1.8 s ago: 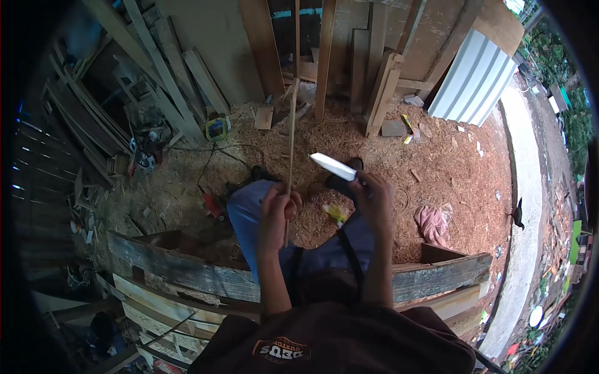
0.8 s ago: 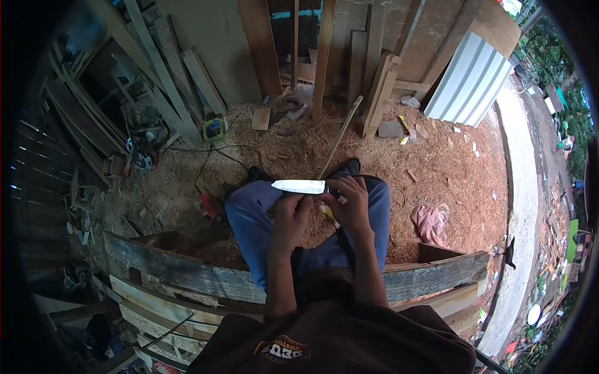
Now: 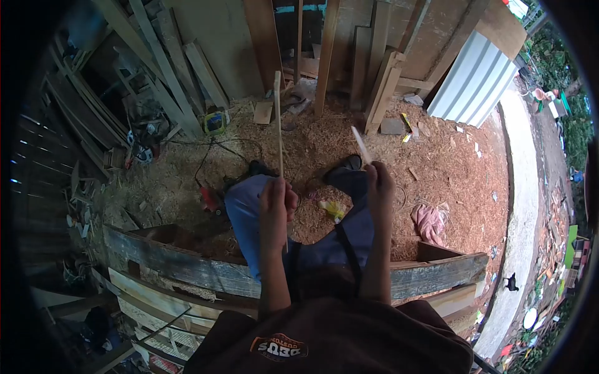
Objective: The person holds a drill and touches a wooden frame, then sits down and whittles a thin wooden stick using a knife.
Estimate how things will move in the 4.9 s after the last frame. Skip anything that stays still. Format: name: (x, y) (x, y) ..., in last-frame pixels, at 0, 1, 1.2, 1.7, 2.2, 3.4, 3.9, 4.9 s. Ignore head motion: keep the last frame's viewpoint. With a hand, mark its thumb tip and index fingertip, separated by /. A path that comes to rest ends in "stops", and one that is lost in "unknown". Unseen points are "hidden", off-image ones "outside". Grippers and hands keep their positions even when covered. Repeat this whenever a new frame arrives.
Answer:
knife with steel blade and dark handle: (365, 153) (320, 182) (353, 165) (330, 174) (331, 180) (303, 188) (304, 206) (340, 164)
thin wooden stick: (281, 157) (323, 166) (323, 172) (310, 168) (325, 179) (305, 178) (292, 177) (308, 188)
left hand: (278, 179)/(290, 188) (308, 190)/(307, 191) (312, 192)/(311, 199) (307, 186)/(313, 182) (313, 197)/(314, 187) (297, 191)/(299, 180) (294, 181)/(296, 166) (302, 198)/(304, 189)
right hand: (370, 167)/(369, 167) (325, 192)/(336, 177) (351, 177)/(363, 171) (333, 185)/(344, 175) (332, 193)/(345, 177) (310, 202)/(319, 185) (311, 213)/(317, 199) (345, 175)/(356, 169)

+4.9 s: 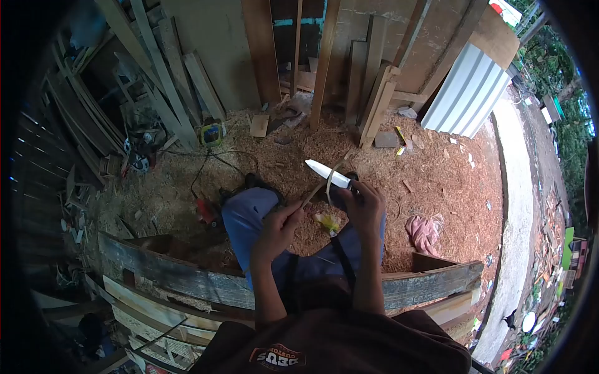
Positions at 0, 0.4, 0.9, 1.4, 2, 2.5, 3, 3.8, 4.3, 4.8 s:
knife with steel blade and dark handle: (337, 179) (326, 184) (308, 191) (315, 187) (409, 166) (308, 187) (323, 185) (332, 180) (331, 180) (377, 169)
thin wooden stick: (306, 202) (301, 203) (303, 205) (301, 206) (256, 208) (299, 208) (302, 204) (288, 199) (302, 204) (264, 200)
left hand: (301, 211)/(302, 203) (301, 208)/(304, 207) (305, 203)/(307, 202) (308, 205)/(308, 194) (256, 213)/(262, 207) (308, 204)/(308, 191) (307, 206)/(307, 194) (289, 202)/(290, 194) (303, 206)/(303, 197) (266, 198)/(268, 192)
right hand: (342, 189)/(353, 183) (334, 196)/(338, 190) (314, 202)/(322, 191) (321, 199)/(329, 187) (408, 179)/(406, 183) (315, 199)/(323, 188) (328, 195)/(341, 183) (332, 190)/(344, 184) (332, 189)/(345, 180) (375, 181)/(379, 183)

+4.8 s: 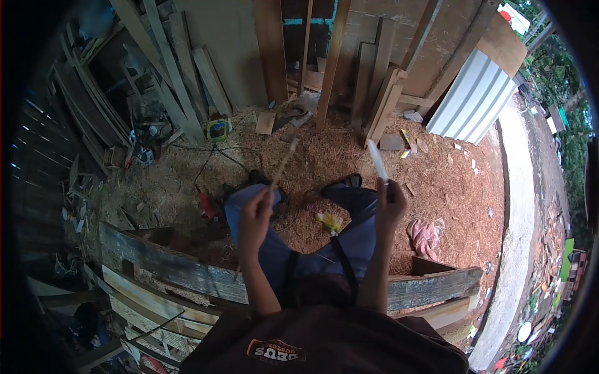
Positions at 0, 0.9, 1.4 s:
knife with steel blade and dark handle: (381, 169) (337, 183) (323, 178)
thin wooden stick: (268, 195) (291, 183) (253, 147)
left hand: (270, 193)/(273, 187) (285, 187)/(256, 175) (307, 188)/(309, 187)
right hand: (379, 181)/(383, 183) (333, 193)/(337, 191) (323, 195)/(324, 196)

